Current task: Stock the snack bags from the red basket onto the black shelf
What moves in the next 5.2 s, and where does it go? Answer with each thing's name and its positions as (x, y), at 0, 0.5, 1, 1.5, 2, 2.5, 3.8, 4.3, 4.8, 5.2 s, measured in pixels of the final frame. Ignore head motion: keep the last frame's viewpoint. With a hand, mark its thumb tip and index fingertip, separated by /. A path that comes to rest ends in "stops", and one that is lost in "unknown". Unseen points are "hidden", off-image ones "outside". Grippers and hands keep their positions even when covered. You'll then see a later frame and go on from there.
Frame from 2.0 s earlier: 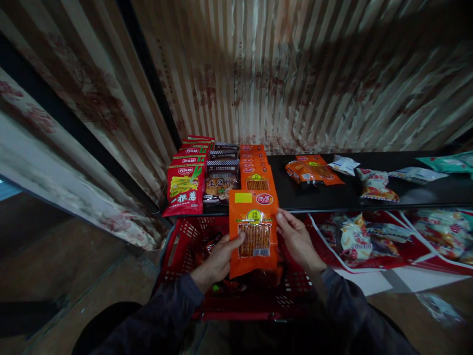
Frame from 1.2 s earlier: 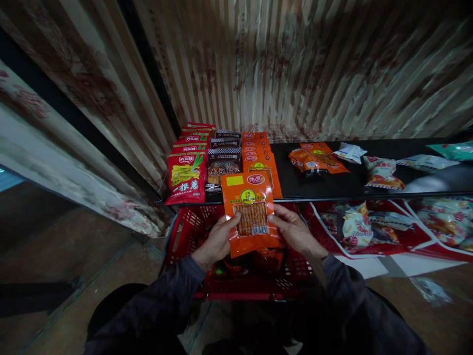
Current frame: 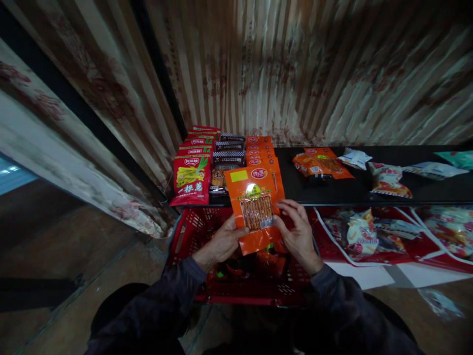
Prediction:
flat orange snack-stick packet: (256, 208) (255, 214) (264, 232) (269, 215) (264, 208) (255, 227) (267, 181) (266, 189) (263, 184) (261, 181)
left hand: (256, 231)/(254, 211) (259, 238)/(260, 217) (263, 239)/(264, 210) (258, 238)/(265, 213) (252, 228)/(253, 210) (245, 236)/(249, 228) (251, 192)/(257, 181) (253, 197)/(259, 185) (257, 194)/(259, 182) (253, 192)/(258, 181)
right hand: (276, 216)/(274, 206) (271, 225)/(264, 212) (268, 257)/(269, 214) (274, 234)/(271, 212) (277, 220)/(272, 210) (270, 231)/(261, 226) (280, 188)/(278, 193) (280, 191)/(277, 197) (277, 188)/(278, 182) (277, 188)/(280, 177)

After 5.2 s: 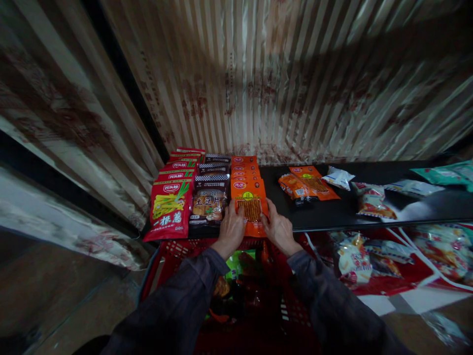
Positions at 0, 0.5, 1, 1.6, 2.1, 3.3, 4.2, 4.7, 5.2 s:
left hand: (239, 219)/(244, 206) (245, 221)/(246, 206) (251, 224)/(247, 207) (218, 282)/(220, 268) (215, 278)/(215, 264) unknown
right hand: (264, 215)/(267, 202) (261, 212)/(256, 200) (256, 211)/(253, 200) (267, 267)/(266, 255) (249, 275)/(244, 251) (252, 305)/(249, 296) (249, 297)/(244, 282) (237, 329)/(230, 314) (238, 323)/(234, 325)

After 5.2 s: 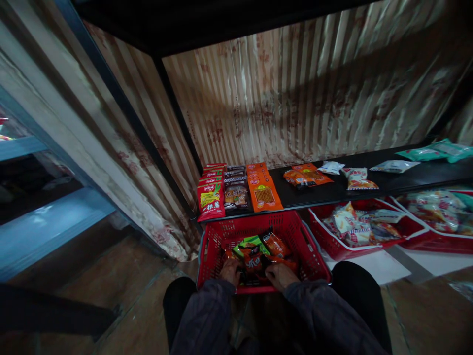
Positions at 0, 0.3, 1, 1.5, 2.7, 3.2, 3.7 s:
orange and black bag with white lettering: (253, 262) (253, 262) (253, 262) (253, 255) (267, 237) (273, 239) (275, 244)
left hand: (236, 273)/(243, 265) (235, 274)/(242, 266) (264, 277)/(268, 274) (261, 270)/(265, 257) (252, 264)/(244, 247) (252, 265)/(249, 250) (252, 267)/(256, 255)
right hand: (268, 273)/(265, 277) (266, 273)/(267, 280) (273, 273)/(264, 265) (268, 253)/(265, 256) (285, 228)/(280, 225) (292, 236)/(288, 233) (286, 255)/(283, 257)

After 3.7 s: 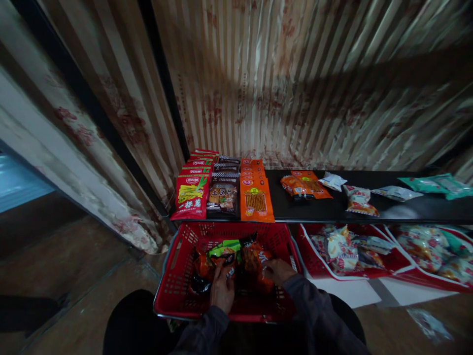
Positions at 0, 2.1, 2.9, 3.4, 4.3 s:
puffy orange bag with black ends: (296, 187) (293, 185) (298, 198) (290, 201) (298, 197)
orange and black bag with white lettering: (256, 258) (270, 256) stops
left hand: (226, 281)/(232, 267) (290, 191)/(287, 190) (285, 206)/(288, 203) (277, 217)/(270, 211) (286, 205)/(285, 204)
right hand: (265, 272)/(262, 273) (265, 255)/(259, 253) (313, 202)/(300, 202) (295, 205)/(293, 197) (303, 199)/(302, 192)

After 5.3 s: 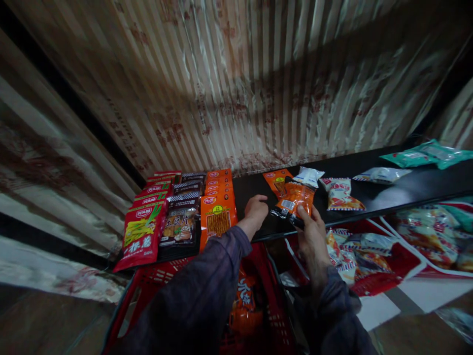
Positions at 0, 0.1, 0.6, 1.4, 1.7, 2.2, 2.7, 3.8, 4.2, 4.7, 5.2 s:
flat orange snack-stick packet: (280, 182) (280, 182) (278, 189) (264, 218) (263, 219) (265, 221) (264, 222) (226, 232) (217, 242) (226, 250) (231, 248)
puffy orange bag with black ends: (295, 201) (307, 200) (314, 198) (292, 202) (296, 200) stops
left hand: (263, 208)/(268, 199) (274, 206)/(279, 196) (289, 219)/(287, 211) (264, 242)/(265, 239) (264, 244)/(266, 241) (262, 247)/(268, 245) (256, 251)/(265, 247) (217, 227)/(217, 228) (209, 233)/(209, 236) (218, 228)/(215, 234) (218, 220)/(216, 232)
right hand: (298, 205)/(302, 200) (310, 203)/(315, 199) (316, 202)/(322, 196) (290, 213)/(292, 204) (282, 219)/(278, 216) (282, 224)/(281, 217) (274, 220)/(275, 210) (249, 233)/(250, 226) (239, 236)/(237, 227) (245, 232)/(243, 228) (250, 229)/(248, 228)

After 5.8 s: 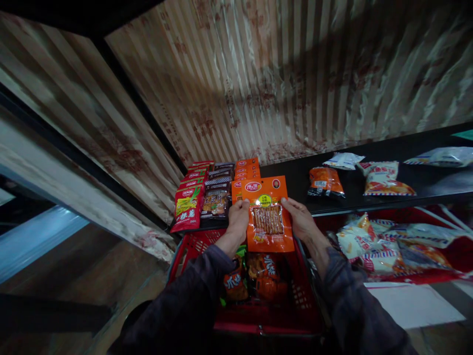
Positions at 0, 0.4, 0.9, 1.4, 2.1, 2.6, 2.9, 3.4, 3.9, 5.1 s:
flat orange snack-stick packet: (268, 216) (268, 221) (265, 221) (264, 221) (269, 220) (266, 218) (263, 213) (264, 210) (267, 208) (255, 187)
right hand: (282, 200)/(279, 200) (282, 200)/(278, 199) (278, 199)/(276, 199) (277, 199)/(276, 199) (281, 196)/(282, 197) (281, 197)/(278, 197) (277, 200)/(276, 199) (277, 200)/(276, 199) (280, 198)/(282, 197) (269, 209)/(269, 193)

